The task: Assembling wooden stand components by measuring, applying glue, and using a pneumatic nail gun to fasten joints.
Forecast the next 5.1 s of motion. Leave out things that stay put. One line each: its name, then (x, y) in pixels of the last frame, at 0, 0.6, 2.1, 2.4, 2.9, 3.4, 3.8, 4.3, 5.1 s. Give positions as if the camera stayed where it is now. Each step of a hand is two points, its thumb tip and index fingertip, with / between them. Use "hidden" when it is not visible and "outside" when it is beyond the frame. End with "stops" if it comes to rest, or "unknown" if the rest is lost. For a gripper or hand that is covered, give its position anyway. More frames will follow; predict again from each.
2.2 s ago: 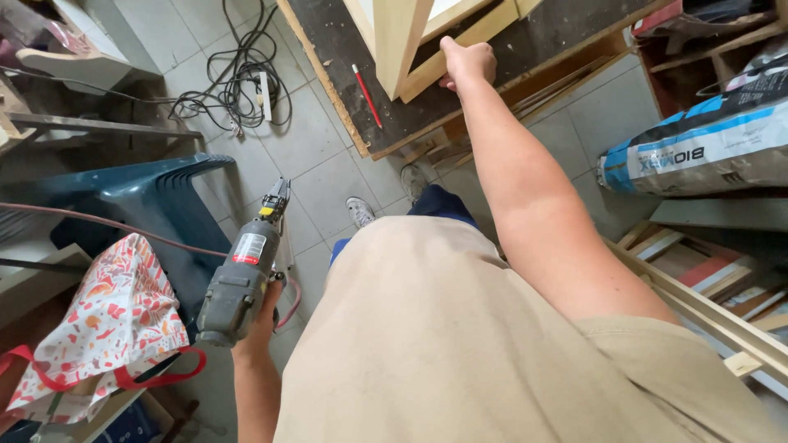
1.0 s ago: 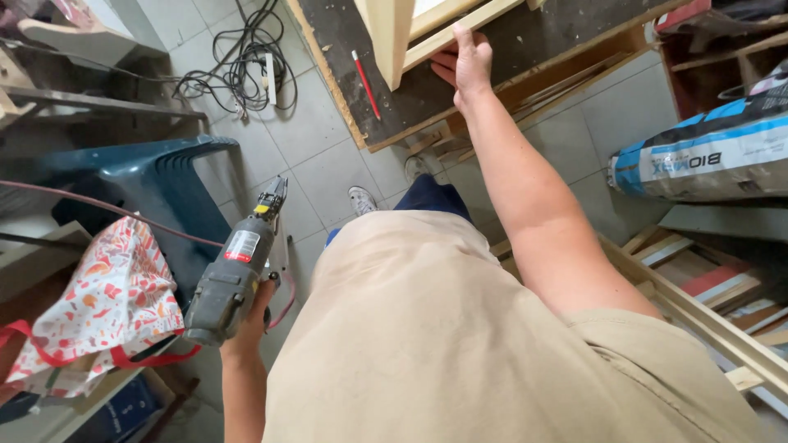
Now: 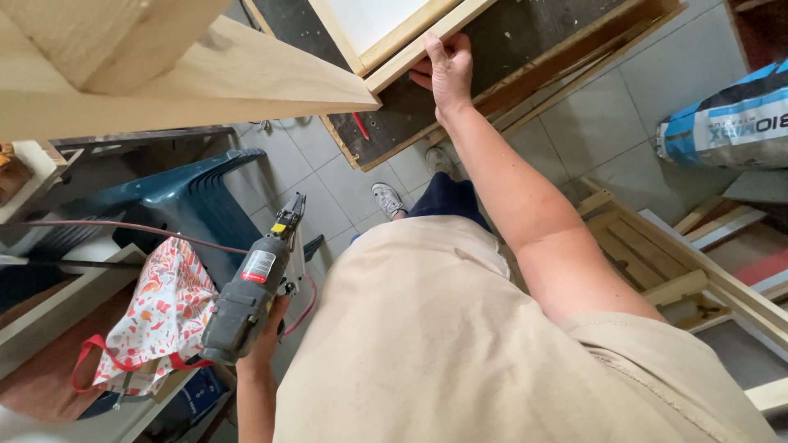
gray pneumatic nail gun: (256, 283) (257, 279) (254, 268) (262, 269) (251, 215) (297, 162) (298, 159) stops
short wooden slat: (427, 41) (428, 42) (447, 31) (443, 31) (447, 21) (452, 10) (466, 5) (468, 5) outside
red air hose: (135, 228) (135, 228) (135, 228) (135, 228) (151, 235) (249, 247) (253, 231) stops
left hand: (285, 300)/(264, 284) (285, 293)/(262, 282) (285, 287)/(263, 269) (290, 283)/(282, 283) (287, 226)/(284, 237) (318, 185)/(319, 191) (321, 181)/(320, 188) (323, 179)/(326, 186) (323, 178)/(324, 183)
right hand: (427, 37)/(436, 38) (427, 37)/(438, 30) (425, 42)/(438, 38) (424, 42)/(441, 44) (427, 30)/(442, 34) (432, 34)/(450, 34) (440, 31)/(456, 32) (447, 30)/(463, 31) (458, 26)/(472, 25)

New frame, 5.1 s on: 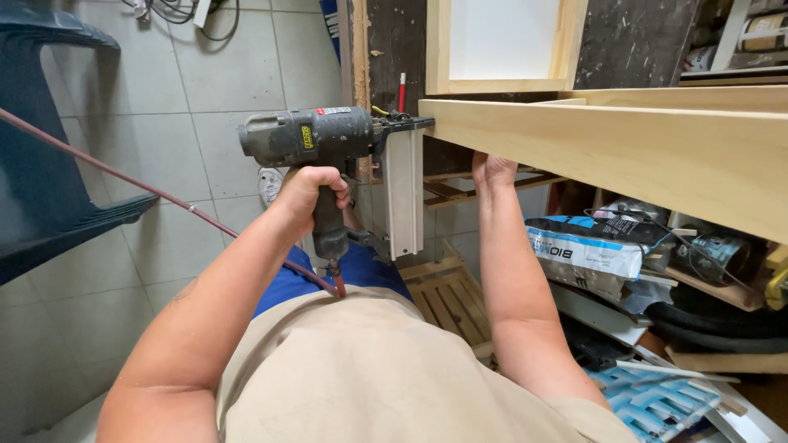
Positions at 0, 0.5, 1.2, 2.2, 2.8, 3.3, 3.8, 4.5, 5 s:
gray pneumatic nail gun: (323, 143) (299, 144) outside outside outside outside (134, 236) (13, 282) (51, 128)
short wooden slat: (548, 102) (486, 114) (388, 132) outside outside outside outside outside (518, 219)
red air hose: (190, 208) (117, 204) outside outside hidden outside outside outside outside
left hand: (344, 186)/(341, 192) (322, 185)/(317, 188) outside outside outside outside (181, 257)/(181, 266) (72, 308)/(68, 328) (106, 182)/(95, 190)
right hand: (514, 118)/(515, 121) (512, 121)/(511, 121) (382, 161)/(398, 148) outside outside (303, 242)/(316, 241) (389, 190)/(397, 174) outside (496, 219)/(506, 213)

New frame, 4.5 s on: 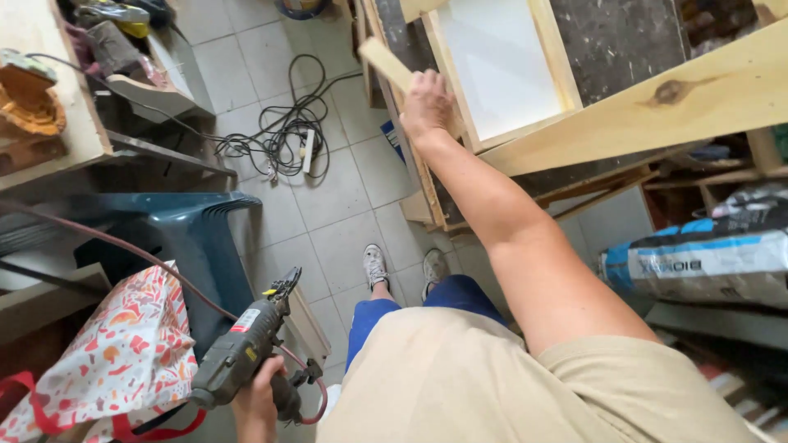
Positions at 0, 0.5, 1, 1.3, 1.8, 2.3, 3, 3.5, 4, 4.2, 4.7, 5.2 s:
gray pneumatic nail gun: (250, 342) (263, 245) (364, 245) (372, 274) (371, 271) (376, 273) (368, 277) (365, 280) (370, 272) stops
short wooden slat: (404, 81) (575, 223) (567, 158) (554, 150) (548, 145) stops
red air hose: (135, 251) (205, 232) (641, 209) (640, 189) stops
left hand: (278, 357)/(278, 370) (288, 271)/(284, 277) (386, 263)/(387, 277) (400, 297)/(384, 275) (400, 295)/(382, 273) (402, 300)/(388, 277) (394, 306)/(379, 281) (391, 305)/(382, 290) (394, 300)/(384, 282) (394, 298)/(382, 278) (391, 299)/(384, 285) (397, 300)/(388, 282)
right hand: (415, 104)/(418, 85) (555, 228)/(564, 222) (556, 154)/(561, 159) (540, 148)/(541, 152) (535, 145)/(534, 147) (538, 144)/(537, 146) (536, 145)/(535, 148) (532, 144)/(532, 145) (536, 143)/(537, 143) stops

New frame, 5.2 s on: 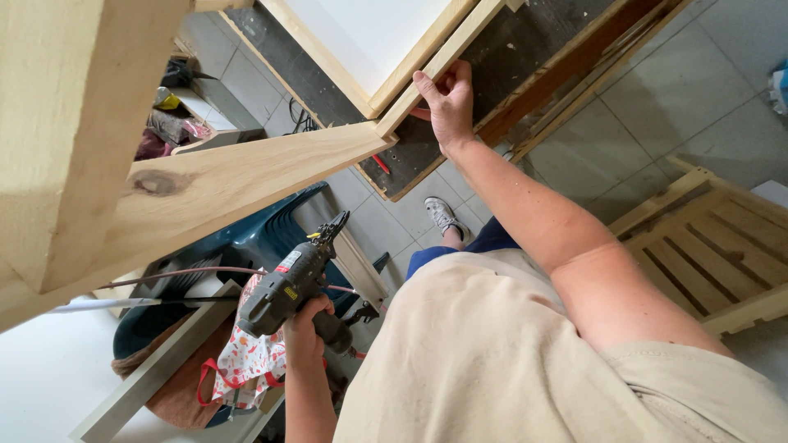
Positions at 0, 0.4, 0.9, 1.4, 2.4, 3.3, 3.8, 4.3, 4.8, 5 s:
gray pneumatic nail gun: (294, 279) (297, 281) (298, 281) (302, 280) (306, 239) (319, 228) (328, 211) (319, 208) stops
short wooden slat: (440, 65) (443, 64) (440, 67) (440, 67) (438, 64) (444, 61) (438, 59) (433, 72) (427, 78) (429, 78)
red air hose: (203, 269) (203, 269) (203, 269) (203, 269) (123, 315) (160, 369) (195, 323) (203, 301) (208, 292) (208, 292)
left hand: (326, 298)/(321, 281) (327, 299)/(321, 280) (329, 299)/(324, 285) (332, 300)/(330, 286) (332, 259)/(334, 245) (340, 242)/(340, 245) (343, 230)/(360, 211) stops

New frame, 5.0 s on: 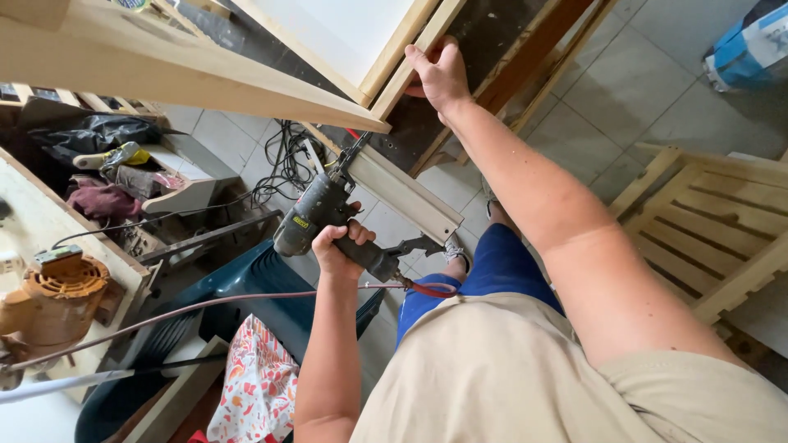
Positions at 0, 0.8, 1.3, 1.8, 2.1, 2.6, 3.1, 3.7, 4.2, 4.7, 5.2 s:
gray pneumatic nail gun: (320, 208) (326, 206) (326, 203) (325, 213) (323, 206) (322, 211) (318, 202) (310, 234) (417, 210) (727, 66) outside
short wooden slat: (419, 53) (417, 55) (417, 56) (418, 55) (417, 55) (417, 53) (417, 52) (422, 34) stops
red air hose: (197, 304) (197, 304) (197, 304) (197, 304) (197, 304) (197, 304) (197, 304) (201, 317) (229, 325) (336, 330) (381, 243)
left hand: (343, 227)/(356, 208) (348, 226)/(362, 209) (349, 225)/(363, 209) (348, 234)/(364, 213) (348, 229)/(364, 208) (347, 232)/(363, 210) (345, 225)/(361, 207) (335, 254)/(350, 227) (440, 243)/(438, 251) (743, 190)/(694, 85) (550, 199)/(518, 178)
right hand: (408, 44)/(422, 46) (407, 46)/(422, 50) (406, 47)/(420, 53) (407, 47)/(424, 51) (406, 47)/(420, 51) (404, 45)/(421, 48) (404, 45)/(421, 49) (427, 51)/(433, 54) (465, 260)/(465, 236) (630, 143)/(655, 101) outside

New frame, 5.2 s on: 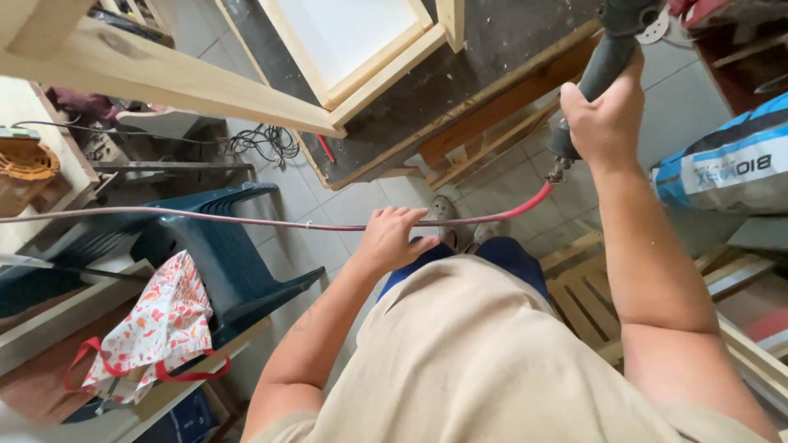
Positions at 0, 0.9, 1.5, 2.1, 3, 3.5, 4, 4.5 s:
gray pneumatic nail gun: (619, 31) outside outside outside outside outside outside hidden
red air hose: (308, 225) (310, 197) (286, 200) (249, 183) (289, 223) (260, 216) (279, 187) (279, 187)
black and yellow tape measure: hidden hidden hidden hidden outside (69, 22) (254, 228) (292, 264)
left hand: (440, 239)/(428, 214) (435, 227)/(420, 216) (370, 220)/(364, 207) (255, 197)/(253, 193) (19, 48)/outside (74, 41)/(74, 8) (235, 253)/(262, 208) (304, 283)/(328, 256)
right hand: (571, 85)/(615, 40) (478, 2)/outside (491, 34)/(512, 9) (313, 193)/(316, 192) (239, 156)/(244, 155) (204, 154)/(208, 155) (276, 228)/(281, 214) (319, 254)/(320, 250)

